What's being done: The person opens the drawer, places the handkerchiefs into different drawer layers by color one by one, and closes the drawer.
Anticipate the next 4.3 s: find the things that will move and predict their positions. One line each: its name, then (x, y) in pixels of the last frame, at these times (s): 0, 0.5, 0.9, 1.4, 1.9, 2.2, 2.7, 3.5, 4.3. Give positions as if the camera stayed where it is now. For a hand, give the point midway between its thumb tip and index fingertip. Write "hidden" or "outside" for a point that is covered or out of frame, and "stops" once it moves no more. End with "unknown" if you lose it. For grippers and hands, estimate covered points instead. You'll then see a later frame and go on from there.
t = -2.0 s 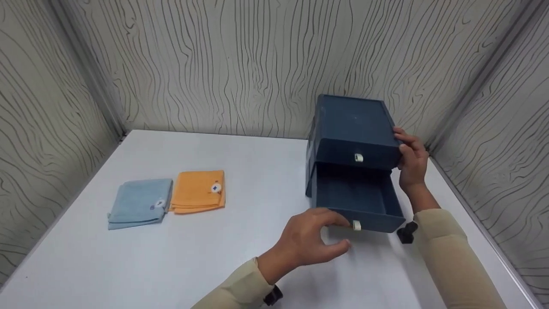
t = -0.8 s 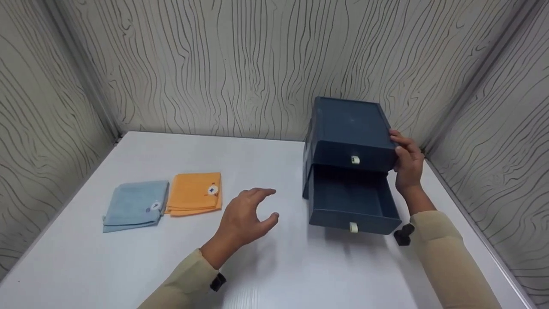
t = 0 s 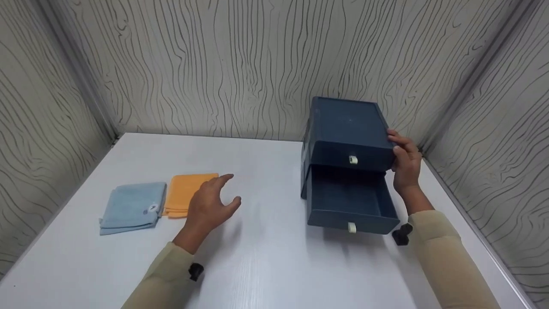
left hand: (243, 193) (228, 190) (218, 193) (219, 203) (222, 211) stops

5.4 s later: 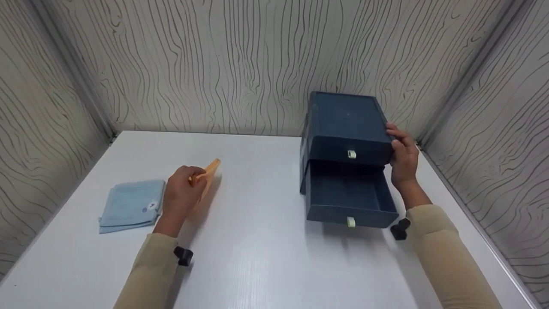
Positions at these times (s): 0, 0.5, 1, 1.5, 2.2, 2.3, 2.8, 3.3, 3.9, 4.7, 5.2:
orange folded handkerchief: (207, 182) (225, 183) (249, 180) (272, 177) (313, 171) (317, 171) (345, 181) (354, 193) (354, 195) (351, 187) (349, 185)
left hand: (212, 182) (227, 176) (249, 175) (269, 180) (312, 188) (319, 190) (348, 202) (355, 207) (349, 212) (346, 199) (346, 197)

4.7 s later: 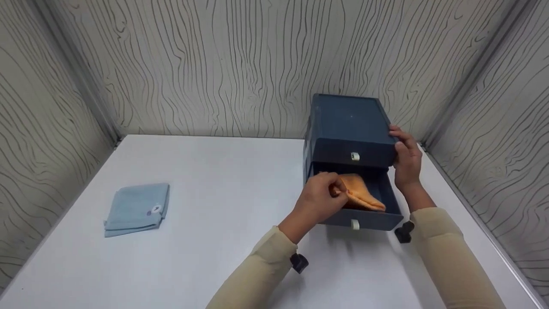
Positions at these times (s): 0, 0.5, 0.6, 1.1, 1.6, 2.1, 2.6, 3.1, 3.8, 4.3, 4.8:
orange folded handkerchief: (354, 190) (353, 187) (352, 186) (352, 185) (351, 185) (352, 185) (346, 181) stops
left hand: (350, 202) (350, 199) (350, 200) (355, 201) (353, 201) (355, 201) (359, 204) (375, 231) (367, 235) (363, 233) (362, 224)

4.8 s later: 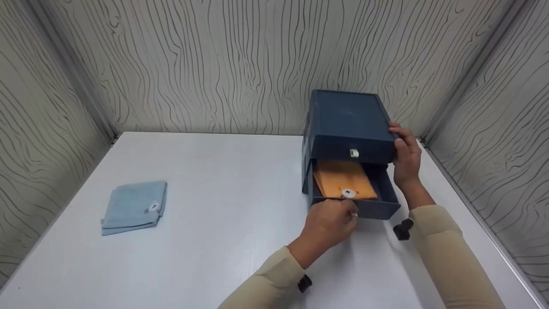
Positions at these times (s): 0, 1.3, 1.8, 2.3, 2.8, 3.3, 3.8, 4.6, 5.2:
dark blue drawer with white pull tab: (362, 208) (356, 189) (353, 178) (351, 174) (347, 172) stops
left hand: (361, 221) (355, 202) (352, 191) (352, 189) (351, 188) (344, 198) (345, 203) (347, 204) (347, 211)

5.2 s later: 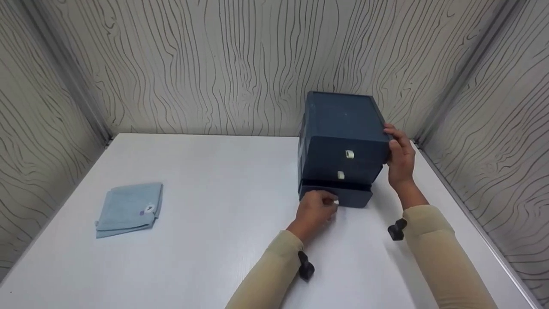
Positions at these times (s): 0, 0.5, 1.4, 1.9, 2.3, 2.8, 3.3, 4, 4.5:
dark blue drawer with white pull tab: (342, 197) (344, 203) (347, 215) (349, 225) (350, 228) (343, 228) stops
left hand: (343, 211) (344, 216) (347, 230) (347, 242) (348, 245) (359, 241) (359, 224) (319, 207) (293, 196)

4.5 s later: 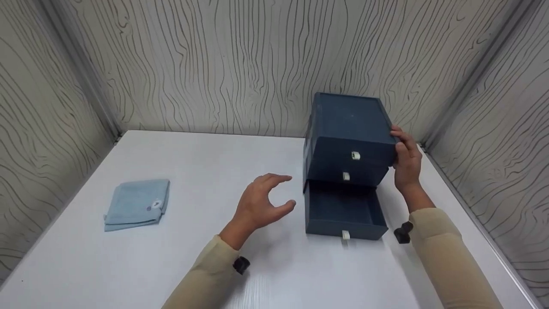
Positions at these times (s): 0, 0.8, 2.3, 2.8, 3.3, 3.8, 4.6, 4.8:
light blue folded handkerchief: (138, 204) (138, 204) (132, 196) (132, 195) (133, 194) (132, 194) (178, 182) (186, 185)
left hand: (299, 196) (241, 189) (169, 213) (170, 211) (170, 216) (166, 213) (182, 189) (188, 188)

